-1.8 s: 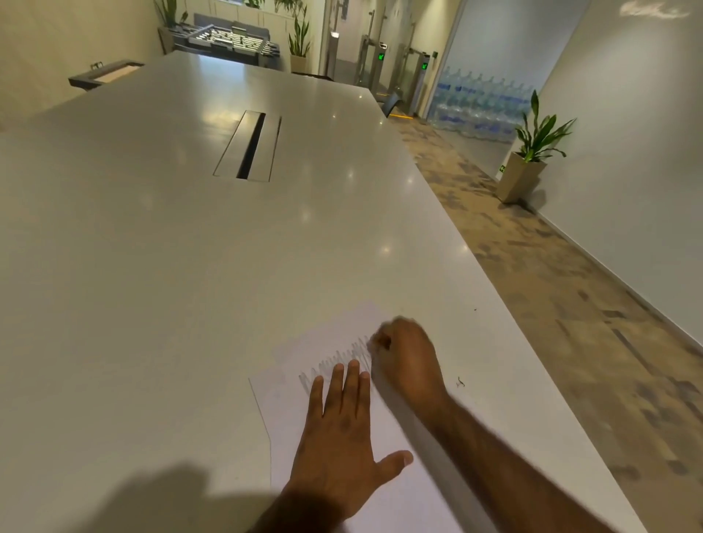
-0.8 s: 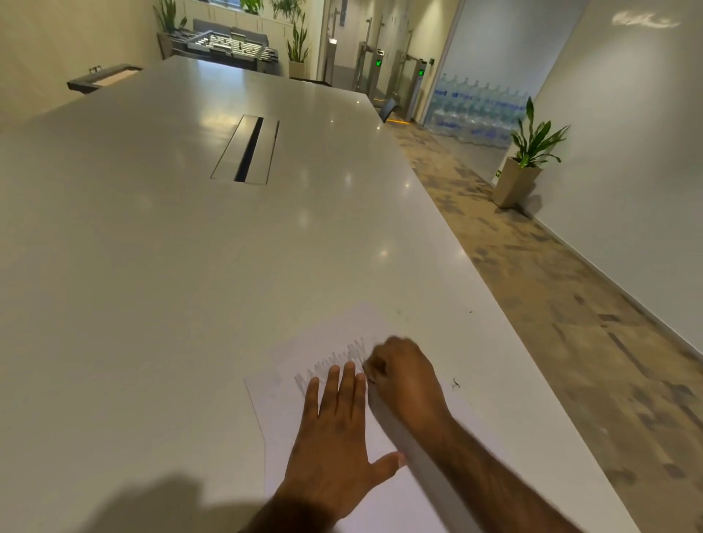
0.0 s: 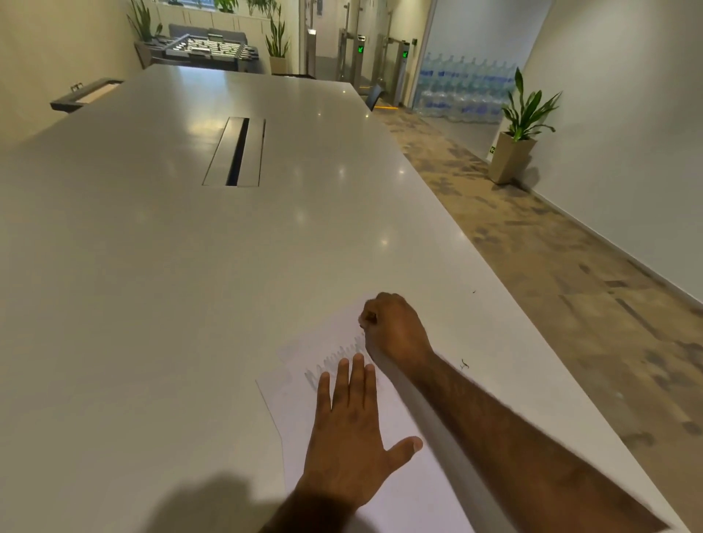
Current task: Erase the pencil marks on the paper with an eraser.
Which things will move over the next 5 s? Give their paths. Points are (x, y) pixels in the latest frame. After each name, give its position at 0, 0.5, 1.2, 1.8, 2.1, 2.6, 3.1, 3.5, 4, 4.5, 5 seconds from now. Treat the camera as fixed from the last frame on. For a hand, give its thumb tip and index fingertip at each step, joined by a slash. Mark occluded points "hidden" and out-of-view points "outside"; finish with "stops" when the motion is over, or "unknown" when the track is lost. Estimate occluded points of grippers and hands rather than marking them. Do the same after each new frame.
small white eraser: (362, 322) (370, 341) (369, 333) (380, 316) (373, 329) (377, 333) (398, 337) (398, 328) (402, 319) (462, 411) (464, 420)
left hand: (424, 433)/(372, 360) (424, 437)/(373, 389) (419, 430)/(367, 384) (419, 431)/(365, 383) (418, 431)/(364, 383) (417, 432)/(366, 388) (423, 438)/(369, 356) (418, 436)/(365, 393) (416, 436)/(362, 394) (419, 425)/(378, 359) (398, 448)/(354, 393)
right hand: (373, 326)/(368, 336) (379, 339)/(377, 349) (384, 329)/(381, 342) (392, 322)/(388, 330) (385, 327)/(383, 339) (387, 327)/(386, 335) (409, 336)/(405, 347) (409, 328)/(403, 336) (416, 322)/(410, 328) (458, 420)/(464, 417) (457, 423)/(465, 422)

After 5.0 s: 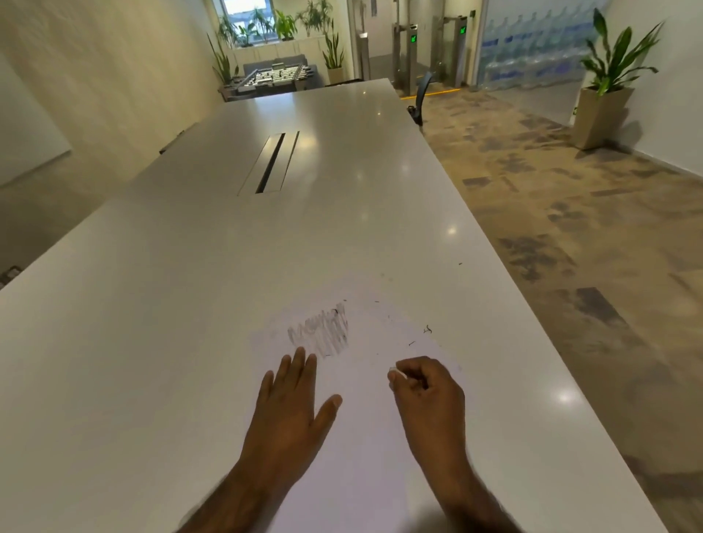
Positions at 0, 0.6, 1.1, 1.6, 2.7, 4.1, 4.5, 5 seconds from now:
small white eraser: (397, 373) (358, 390) (383, 325) (344, 378) (383, 322) (333, 359) (334, 355) (338, 355)
left hand: (335, 392)/(309, 350) (330, 406)/(309, 350) (350, 415)/(310, 351) (357, 397)/(320, 340) (365, 409)/(326, 353) (346, 389)/(316, 337) (347, 389)/(321, 341) (350, 386)/(314, 336)
right hand: (392, 376)/(395, 373) (361, 387)/(356, 393) (394, 324)/(387, 335) (341, 379)/(336, 383) (396, 324)/(391, 332) (331, 348)/(335, 354) (335, 345)/(335, 349) (340, 341)/(340, 350)

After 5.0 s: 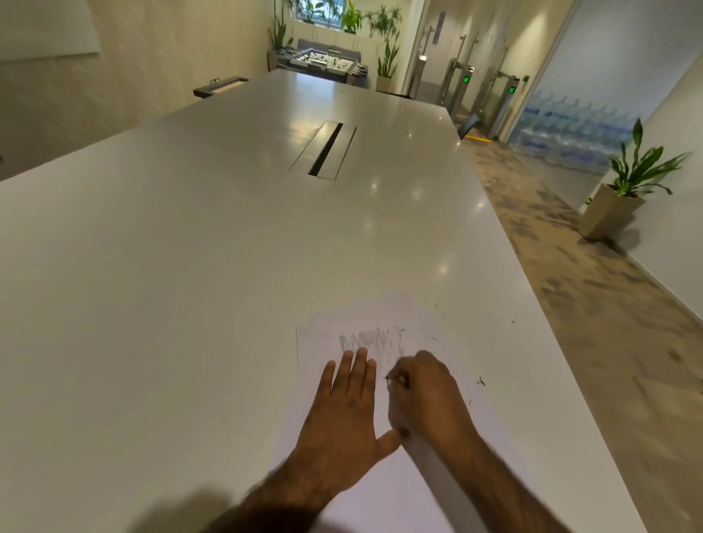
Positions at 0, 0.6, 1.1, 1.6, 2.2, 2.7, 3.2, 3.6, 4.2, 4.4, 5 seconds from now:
small white eraser: (389, 380) (395, 352) (400, 330) (396, 332) (392, 320) (384, 339) (379, 353) (377, 334) (373, 345) (371, 320) (380, 349)
left hand: (406, 422)/(372, 353) (408, 424)/(372, 358) (408, 422)/(371, 351) (410, 427)/(372, 358) (402, 431)/(358, 393) (405, 428)/(365, 382) (404, 428)/(366, 381) (413, 428)/(374, 356) stops
right hand: (396, 367)/(392, 375) (406, 347)/(400, 353) (413, 336)/(406, 340) (405, 334)/(401, 337) (396, 335)/(390, 332) (392, 339)/(387, 341) (384, 348)/(380, 351) (384, 338)/(383, 341) (376, 337)/(376, 341) (381, 325)/(377, 327) (385, 351)/(382, 357)

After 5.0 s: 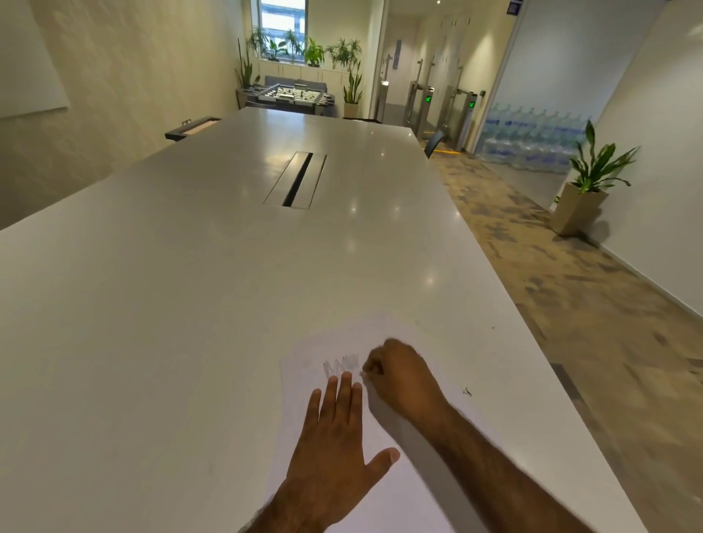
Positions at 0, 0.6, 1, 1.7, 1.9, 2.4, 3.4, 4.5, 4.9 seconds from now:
small white eraser: (365, 371) (365, 394) (374, 358) (366, 414) (355, 380) (355, 370) (380, 393) (371, 405) (344, 429)
left hand: (395, 439)/(356, 378) (396, 440)/(359, 378) (398, 442)/(364, 383) (385, 455)/(364, 420) (390, 463)/(365, 409) (380, 466)/(364, 425) (366, 451)/(357, 428) (362, 461)/(329, 373) (362, 461)/(332, 375)
right hand: (370, 373)/(368, 380) (367, 380)/(365, 386) (375, 359)/(369, 357) (367, 411)/(365, 413) (362, 379)/(364, 389) (364, 370)/(363, 381) (386, 382)/(384, 392) (373, 404)/(370, 407) (355, 421)/(352, 430)

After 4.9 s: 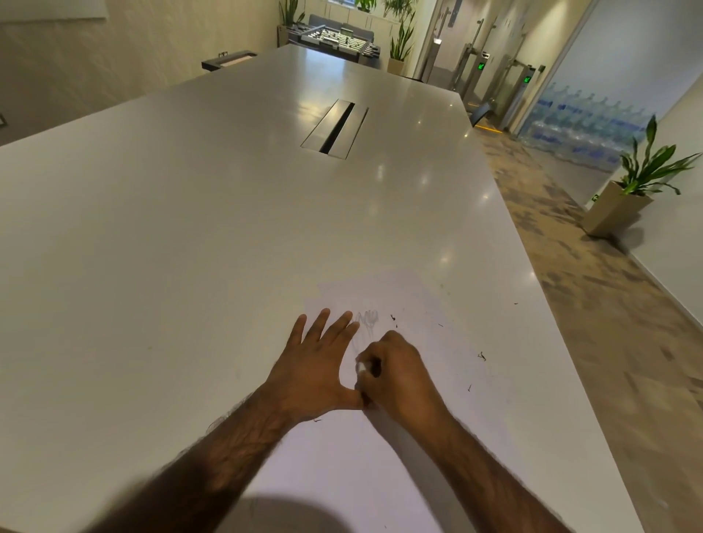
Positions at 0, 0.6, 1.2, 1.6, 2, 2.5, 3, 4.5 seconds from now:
small white eraser: (361, 367) (373, 349) (369, 344) (373, 340) (357, 355) (352, 353) (353, 346) (360, 322)
left hand: (375, 397)/(355, 318) (377, 398)/(355, 318) (377, 400)/(356, 320) (377, 398)/(355, 318) (377, 398)/(356, 318) (378, 397)/(356, 318) (377, 397)/(356, 317) (370, 384)/(365, 363)
right hand: (373, 362)/(369, 370) (375, 353)/(370, 358) (371, 348)/(366, 356) (372, 348)/(366, 354) (370, 348)/(365, 355) (369, 346)/(364, 352) (371, 339)/(369, 355) (360, 322)/(359, 333)

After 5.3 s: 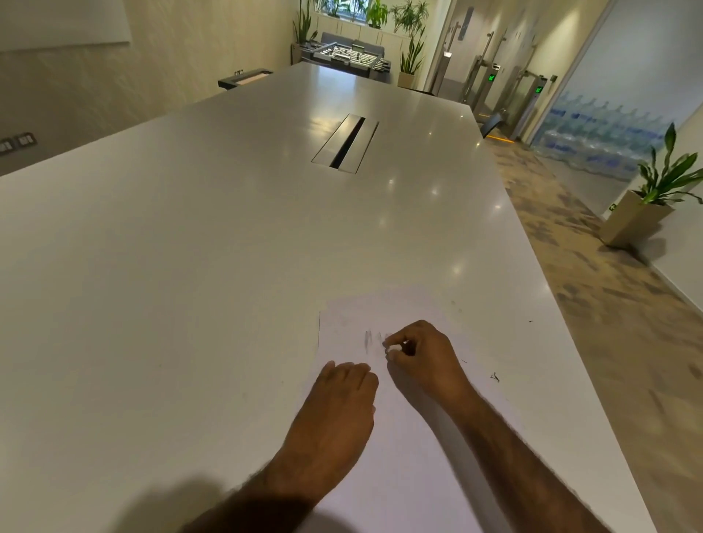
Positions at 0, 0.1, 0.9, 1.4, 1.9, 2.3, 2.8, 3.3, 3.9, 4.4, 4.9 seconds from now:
small white eraser: (394, 348) (393, 351) (373, 326) (372, 321) (364, 338) (366, 326) (379, 338) (372, 354) (393, 320) (399, 318) (394, 313)
left hand: (373, 445)/(366, 412) (385, 448)/(373, 411) (410, 446)/(384, 380) (407, 443)/(380, 381) (404, 437)/(379, 384) (397, 440)/(369, 408) (395, 433)/(367, 399) (399, 427)/(372, 383) (396, 430)/(369, 393) stops
right hand: (393, 350)/(388, 346) (393, 352)/(389, 347) (380, 328)/(378, 335) (378, 329)/(379, 338) (371, 339)/(376, 350) (380, 326)/(381, 336) (383, 340)/(384, 350) (378, 353)/(380, 362) (396, 321)/(401, 336) (405, 316)/(406, 333) (399, 314)/(399, 331)

